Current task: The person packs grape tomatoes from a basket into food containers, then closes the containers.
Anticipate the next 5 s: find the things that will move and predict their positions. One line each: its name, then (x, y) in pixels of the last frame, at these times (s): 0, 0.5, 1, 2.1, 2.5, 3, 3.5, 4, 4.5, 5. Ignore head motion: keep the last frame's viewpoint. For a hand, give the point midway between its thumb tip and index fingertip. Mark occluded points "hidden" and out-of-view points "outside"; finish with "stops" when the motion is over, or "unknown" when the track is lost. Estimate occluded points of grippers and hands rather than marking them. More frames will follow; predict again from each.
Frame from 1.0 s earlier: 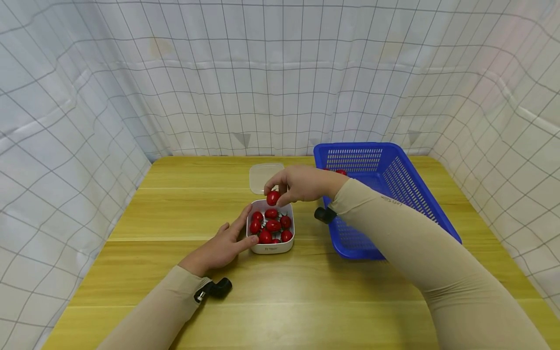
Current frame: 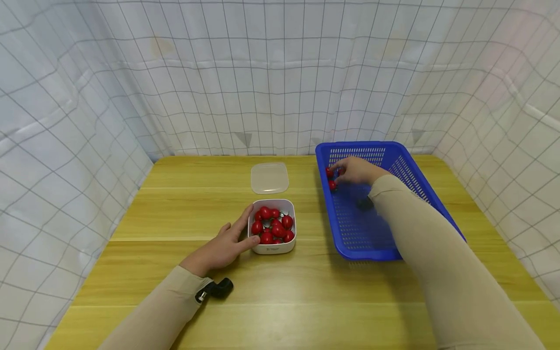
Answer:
red grape tomato: (333, 185) (333, 186) (334, 188) (334, 170) (304, 180) (273, 206) (265, 225) stops
right hand: (323, 176) (322, 187) (324, 189) (323, 173) (294, 184) (264, 209) (265, 195) (327, 160) (336, 174) (333, 180)

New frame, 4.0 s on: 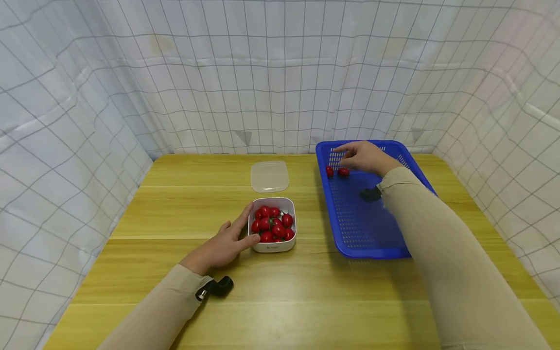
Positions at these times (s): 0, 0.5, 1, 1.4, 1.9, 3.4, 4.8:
red grape tomato: (344, 172) (344, 172) (343, 176) (345, 176) (344, 177) (346, 171) (278, 188)
right hand: (327, 159) (336, 173) (333, 179) (334, 181) (334, 181) (336, 175) (268, 193)

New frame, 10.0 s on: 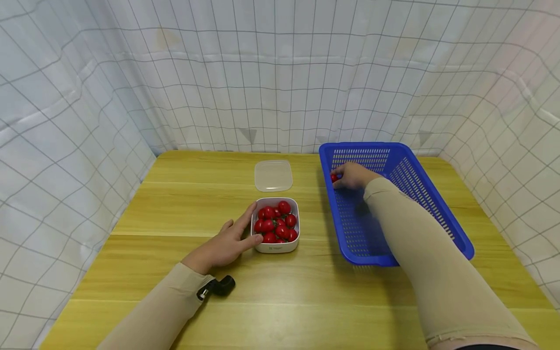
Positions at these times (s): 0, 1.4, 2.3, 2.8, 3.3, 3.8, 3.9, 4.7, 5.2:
red grape tomato: (334, 178) (334, 177) (335, 178) (335, 177) (336, 178) (340, 170) (340, 166) (285, 191) (273, 207)
right hand: (323, 182) (323, 181) (323, 181) (323, 181) (324, 181) (328, 177) (329, 173) (276, 201) (265, 214)

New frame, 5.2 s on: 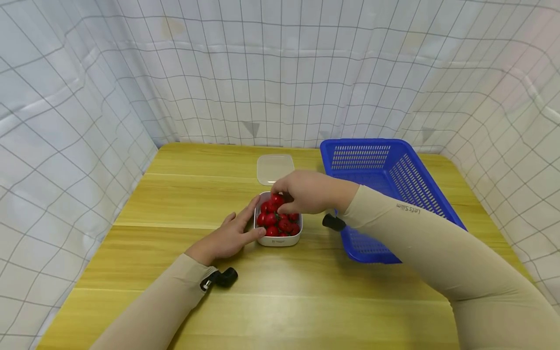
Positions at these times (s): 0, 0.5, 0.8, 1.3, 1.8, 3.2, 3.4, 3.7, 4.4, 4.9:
red grape tomato: (277, 201) (277, 204) (278, 206) (280, 208) (280, 209) (280, 214) stops
right hand: (268, 208) (270, 212) (270, 212) (270, 214) (270, 216) (271, 221) (271, 222) (271, 222) (269, 220) (270, 209)

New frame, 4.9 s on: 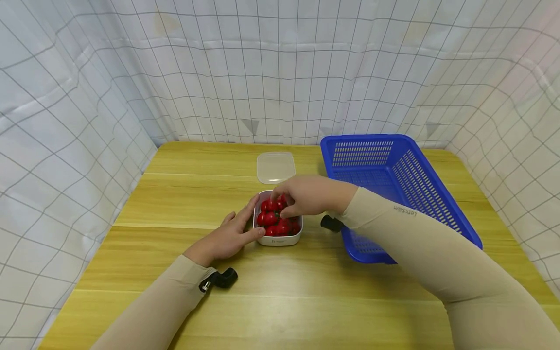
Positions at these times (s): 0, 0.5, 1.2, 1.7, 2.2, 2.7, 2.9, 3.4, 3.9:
right hand: (269, 209) (294, 158) (299, 149) (275, 120) (275, 132) (274, 157) (274, 162) (273, 165) (272, 166)

